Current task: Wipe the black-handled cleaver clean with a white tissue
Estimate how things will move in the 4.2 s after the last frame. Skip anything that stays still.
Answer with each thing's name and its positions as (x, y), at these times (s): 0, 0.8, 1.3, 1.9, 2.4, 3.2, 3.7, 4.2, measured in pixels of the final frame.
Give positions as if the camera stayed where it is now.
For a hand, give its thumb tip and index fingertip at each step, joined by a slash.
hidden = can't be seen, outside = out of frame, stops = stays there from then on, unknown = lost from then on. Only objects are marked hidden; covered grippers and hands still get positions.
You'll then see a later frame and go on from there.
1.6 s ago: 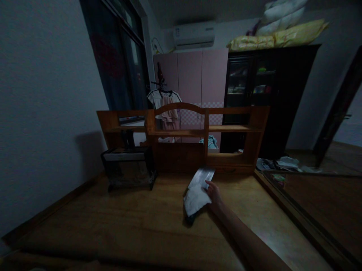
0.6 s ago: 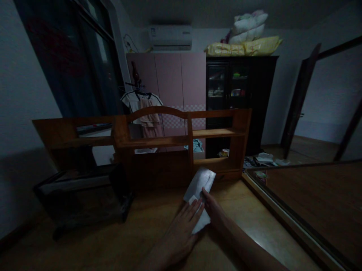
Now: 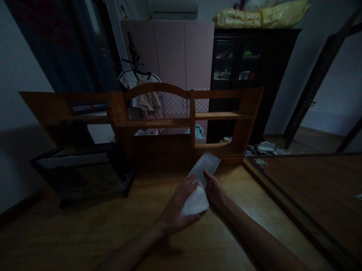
white tissue: (196, 200) (190, 206) (200, 207) (200, 202) (197, 199) (196, 192) (195, 194) (195, 191)
left hand: (201, 216)/(199, 184) (184, 185)/(185, 179) (203, 215)/(207, 190) (191, 208)/(202, 195) (190, 206)/(199, 198) (190, 201)/(202, 193) (188, 199)/(196, 192) (190, 197)/(195, 190)
right hand: (204, 172)/(198, 173) (204, 173)/(201, 173) (203, 174)/(199, 174) (202, 176)/(200, 176) (201, 176)/(200, 175) (201, 174)/(201, 172) (210, 169)/(208, 168) (201, 172)/(199, 173)

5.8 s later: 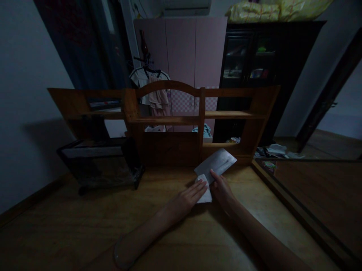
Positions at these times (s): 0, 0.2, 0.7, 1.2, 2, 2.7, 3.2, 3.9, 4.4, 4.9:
black-handled cleaver: (209, 169) (213, 169) (220, 171) (211, 172) (208, 173) (212, 171) (213, 171) (210, 174) (220, 174) (221, 174)
white tissue: (204, 191) (205, 193) (191, 184) (186, 181) (190, 180) (206, 200) (204, 199) (207, 206) (208, 207) (186, 180)
left hand: (196, 197)/(209, 188) (197, 199)/(210, 189) (185, 184)/(191, 176) (180, 175)/(183, 178) (184, 180)/(186, 176) (192, 203)/(212, 191) (196, 204)/(209, 192) (196, 210)/(214, 192) (199, 212)/(216, 206) (179, 178)/(184, 184)
right hand: (211, 171)/(210, 174) (215, 169)/(213, 171) (221, 168)/(218, 167) (214, 169)/(211, 168) (210, 171)/(207, 172) (214, 169)/(213, 170) (215, 169)/(213, 170) (211, 174)/(207, 178) (221, 171)/(219, 173) (222, 172)/(220, 170)

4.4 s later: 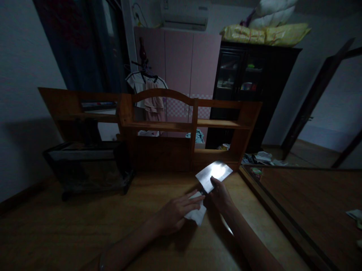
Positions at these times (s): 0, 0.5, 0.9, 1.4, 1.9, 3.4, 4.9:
black-handled cleaver: (209, 180) (210, 179) (200, 180) (208, 177) (203, 179) (211, 176) (210, 178)
white tissue: (196, 212) (176, 185) (199, 204) (191, 204) (179, 181) (197, 208) (200, 209)
left hand: (187, 217)/(204, 210) (170, 183)/(175, 189) (194, 213)/(203, 199) (183, 210)/(198, 203) (172, 187)/(181, 176) (188, 211)/(201, 198) (191, 216)/(204, 200)
right hand: (210, 177)/(208, 179) (211, 177)/(210, 176) (202, 181)/(199, 185) (209, 176)/(209, 177) (205, 178)/(203, 181) (214, 175)/(215, 178) (212, 177)/(211, 177)

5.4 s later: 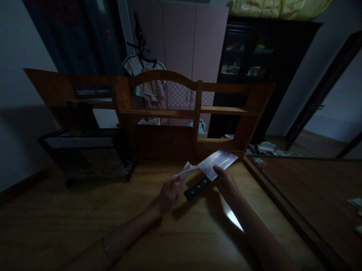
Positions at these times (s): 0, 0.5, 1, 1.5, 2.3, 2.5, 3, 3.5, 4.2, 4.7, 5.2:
black-handled cleaver: (211, 168) (212, 167) (215, 167) (203, 169) (213, 166) (214, 167) (208, 168) (198, 174) (204, 170) (217, 165) (202, 170)
white tissue: (184, 173) (204, 197) (187, 179) (206, 195) (204, 197) (200, 194) (189, 180) (198, 200) (192, 189) (180, 183) (194, 194)
left hand: (181, 180)/(190, 177) (196, 201)/(210, 189) (180, 188)/(191, 179) (200, 200)/(211, 186) (196, 203)/(210, 190) (193, 198)/(204, 191) (185, 178)/(192, 179) (193, 181)/(196, 206) (189, 178)/(194, 180) (176, 172)/(180, 172) (189, 182)/(195, 186)
right hand: (213, 166)/(212, 166) (214, 164)/(212, 165) (216, 164)/(215, 163) (206, 170)/(204, 171) (214, 164)/(212, 165) (215, 164)/(215, 164) (212, 164)/(210, 165) (203, 168)/(200, 170) (210, 165)/(208, 169) (221, 161)/(220, 165) (208, 166)/(205, 168)

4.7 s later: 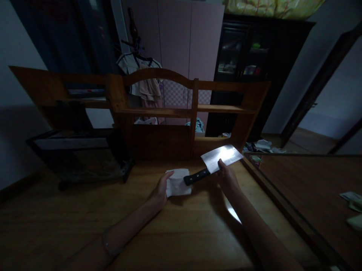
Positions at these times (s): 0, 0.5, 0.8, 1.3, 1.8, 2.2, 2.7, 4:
black-handled cleaver: (215, 163) (200, 168) (205, 166) (209, 163) (197, 167) (209, 163) (205, 162) (205, 167)
white tissue: (178, 182) (192, 193) (188, 189) (184, 189) (188, 189) (186, 188) (187, 188) (181, 178)
left hand: (174, 172)/(178, 171) (187, 181)/(193, 185) (185, 179)/(194, 181) (184, 178)/(195, 182) (188, 180)/(194, 191) (185, 178)/(192, 184) (186, 183)/(193, 190) (182, 173)/(185, 181)
right hand: (218, 160)/(217, 163) (205, 165)/(203, 167) (209, 163)/(207, 165) (212, 160)/(211, 160) (202, 165)/(200, 166) (213, 160)/(212, 160) (212, 160)/(209, 159) (209, 162)/(207, 161)

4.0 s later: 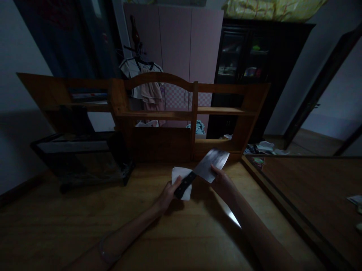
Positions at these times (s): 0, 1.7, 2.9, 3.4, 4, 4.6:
black-handled cleaver: (205, 170) (205, 168) hidden (213, 165) (207, 169) (213, 166)
white tissue: (181, 181) (179, 175) (193, 186) (178, 172) (187, 178) (184, 176)
left hand: (182, 176)/(185, 184) (180, 179)/(186, 173) (182, 191)/(192, 172) (177, 179)/(180, 192) (189, 188)/(196, 187) (184, 184)/(188, 193)

